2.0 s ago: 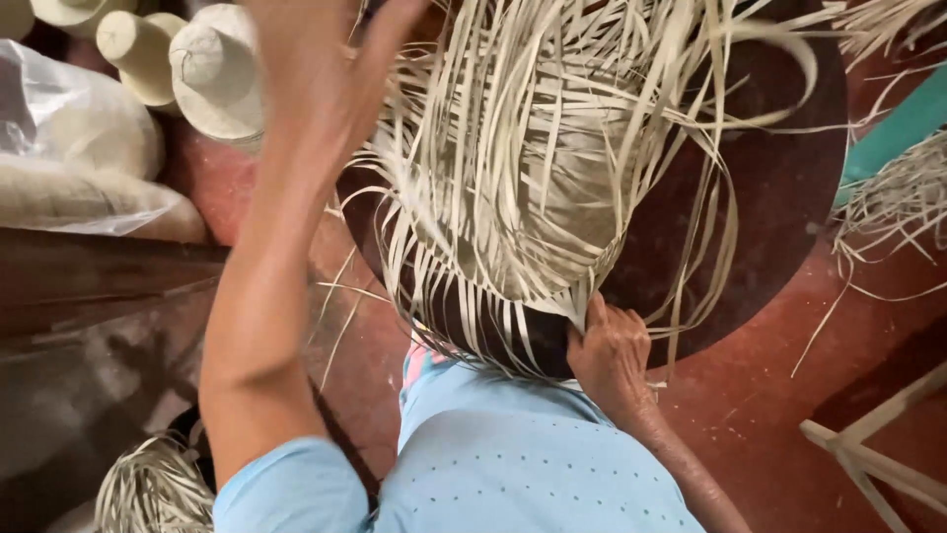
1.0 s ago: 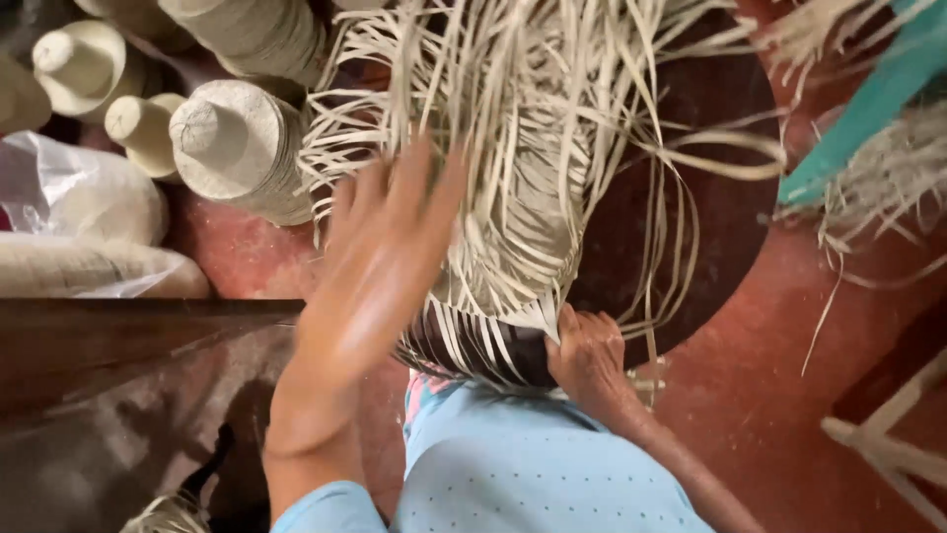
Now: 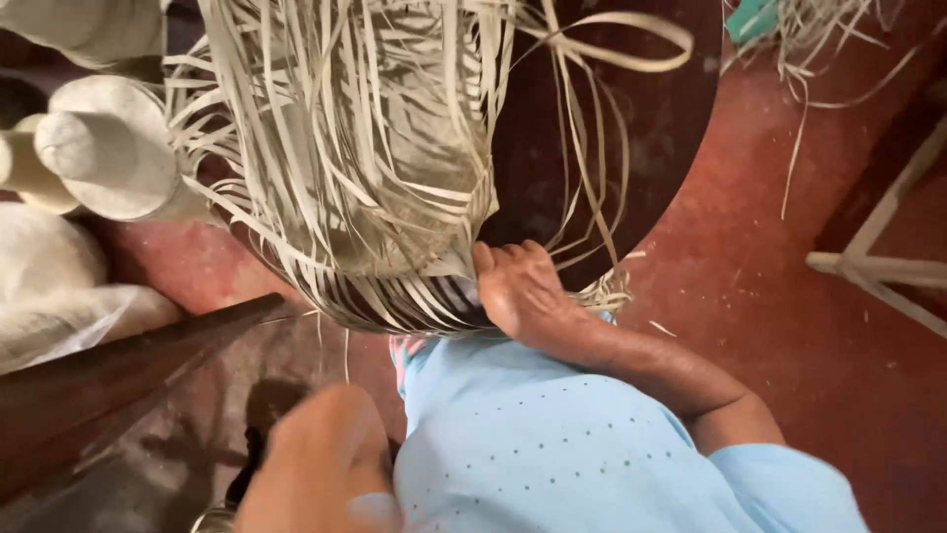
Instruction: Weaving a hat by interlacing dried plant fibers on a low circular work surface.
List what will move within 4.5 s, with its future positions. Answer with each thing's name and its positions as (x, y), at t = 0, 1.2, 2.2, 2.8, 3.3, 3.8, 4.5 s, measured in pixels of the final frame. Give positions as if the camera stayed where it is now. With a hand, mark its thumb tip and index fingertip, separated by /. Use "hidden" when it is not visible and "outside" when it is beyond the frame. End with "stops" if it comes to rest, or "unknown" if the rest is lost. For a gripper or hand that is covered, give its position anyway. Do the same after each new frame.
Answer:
partly woven straw hat with loose fibers: (370, 148) (308, 123) (312, 125) (316, 133) (306, 135) (312, 133) (311, 141)
left hand: (358, 481)/(368, 393) (426, 183)/(410, 218) (433, 183)/(418, 166) (424, 181)/(405, 166) (400, 159)/(403, 213) (381, 281)/(415, 234) unknown
right hand: (474, 271)/(485, 268) (457, 220)/(458, 157) (441, 167)/(417, 151) (427, 190)/(426, 167) (409, 264)/(406, 249) (430, 208)/(459, 220) (434, 201)/(468, 218)

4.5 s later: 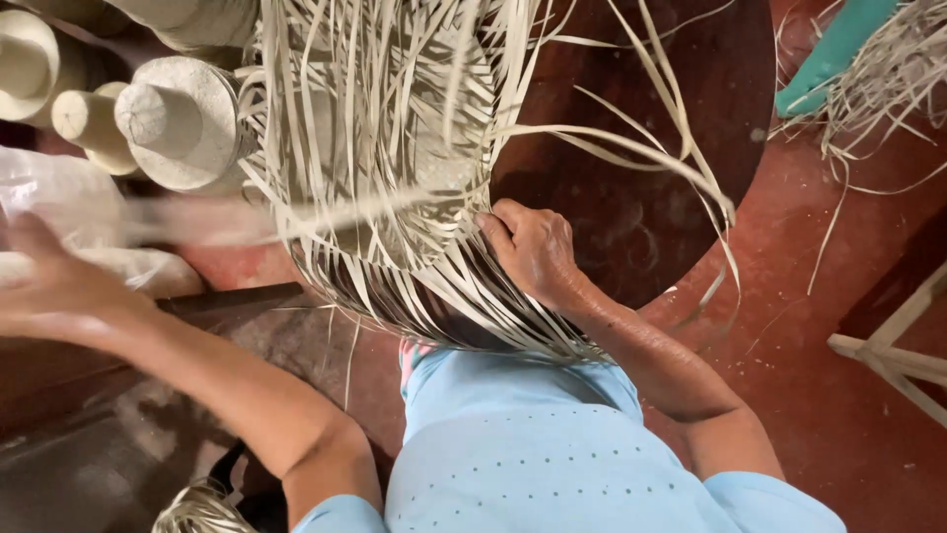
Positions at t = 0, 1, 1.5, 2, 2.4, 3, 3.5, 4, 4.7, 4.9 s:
right hand: (481, 218)/(509, 239) (486, 238)/(502, 248) (489, 213)/(491, 241) (459, 235)/(472, 246) (453, 233)/(477, 251) (454, 204)/(437, 193) (436, 198)/(424, 204) (438, 195)/(427, 197) (467, 231)/(459, 231) (475, 236)/(470, 242)

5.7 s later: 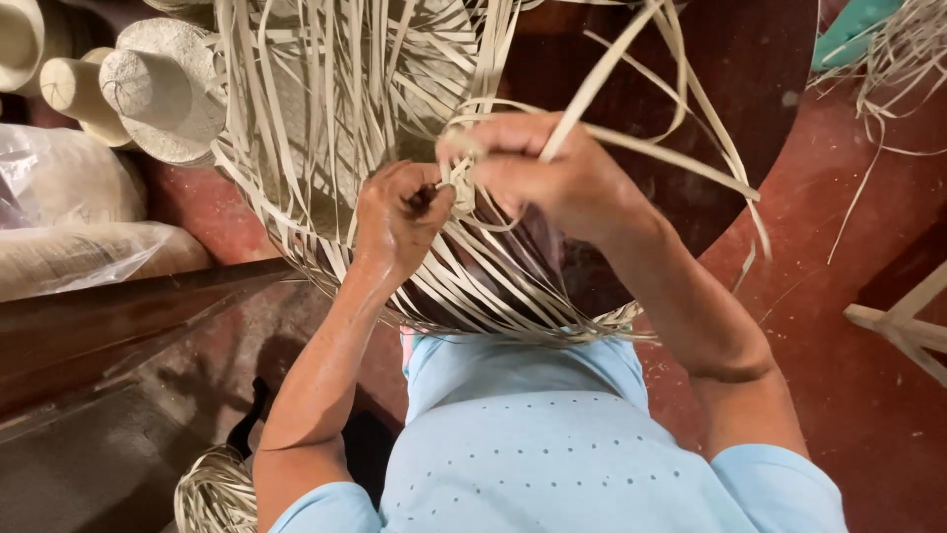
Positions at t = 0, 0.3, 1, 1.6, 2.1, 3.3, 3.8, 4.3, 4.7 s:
left hand: (447, 194)/(439, 203) (449, 184)/(448, 204) (450, 173)/(438, 200) (460, 190)/(438, 204) (454, 168)/(442, 195) (461, 177)/(449, 189) (455, 172)/(460, 176) (464, 158)/(448, 187) (460, 164)/(437, 201)
right hand: (476, 175)/(447, 150) (445, 167)/(439, 144) (480, 208)/(484, 223) (475, 176)/(453, 170) (462, 158)/(448, 142) (482, 198)/(478, 195) (481, 155)/(466, 140) (457, 159)/(466, 153) (451, 135)/(455, 126)

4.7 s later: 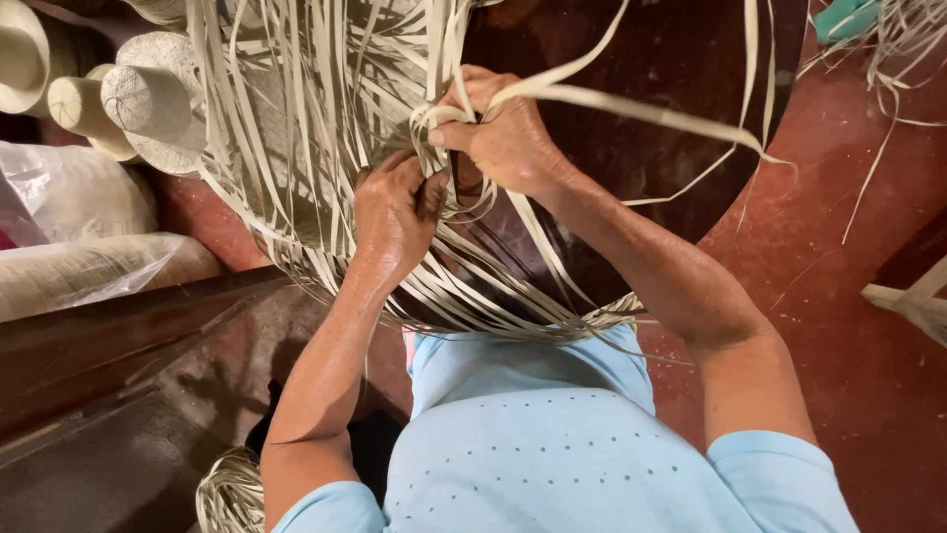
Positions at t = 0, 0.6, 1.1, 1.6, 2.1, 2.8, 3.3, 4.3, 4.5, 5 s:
partly woven straw hat with loose fibers: (337, 124) (341, 123) (337, 121) (352, 124) (351, 126) (345, 161) (331, 156) (319, 152) (320, 153) (301, 157)
left hand: (439, 167)/(418, 204) (450, 175)/(429, 199) (460, 174)/(446, 190) (277, 20)/(336, 75) (309, 114)/(255, 111) (452, 169)/(434, 180) (441, 167)/(423, 182) (443, 197)/(422, 210) (440, 206)/(435, 213) (215, 293)/(178, 273)
right hand: (428, 138)/(431, 129) (524, 273)/(555, 214) (446, 258)/(468, 195) (522, 246)/(505, 258) (495, 244)/(495, 247) (469, 246)/(472, 241) (444, 191)/(444, 175) (435, 227)/(448, 238) (437, 227)/(439, 231) (437, 221)/(447, 227)

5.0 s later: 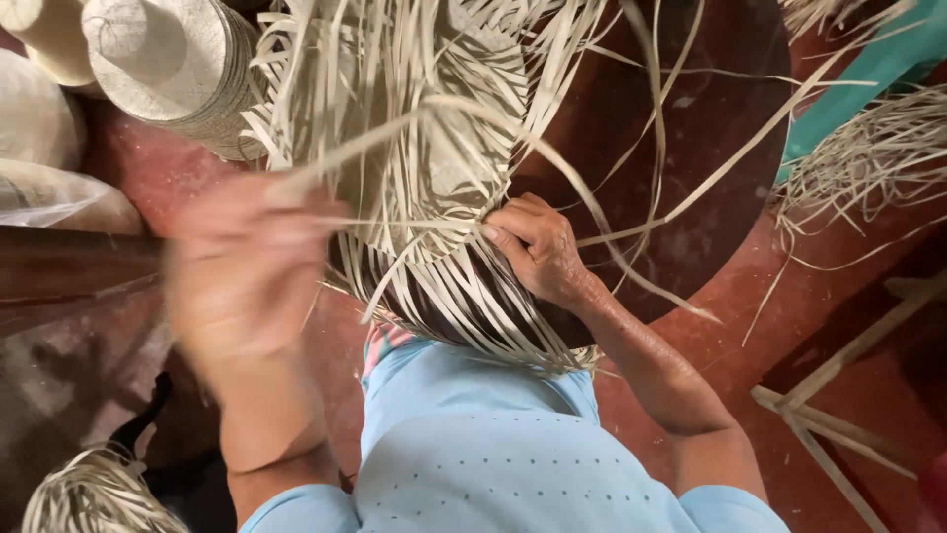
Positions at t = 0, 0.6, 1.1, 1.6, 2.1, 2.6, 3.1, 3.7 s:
partly woven straw hat with loose fibers: (408, 130) (415, 129) (432, 115) (428, 119) (398, 123) (393, 123) (396, 131) (392, 135)
left hand: (313, 229)/(301, 196) (260, 170)/(194, 162) (491, 190)/(468, 206) (464, 203)/(468, 204) (450, 201)/(468, 197) (460, 203)/(457, 203) (471, 196)/(470, 204) (465, 189)/(470, 198)
right hand: (484, 227)/(488, 236) (535, 196)/(538, 182) (483, 239)/(514, 238) (484, 243)/(518, 237) (469, 182)/(456, 183) (469, 179)/(454, 180) (489, 219)/(476, 215) (478, 221)/(476, 237)

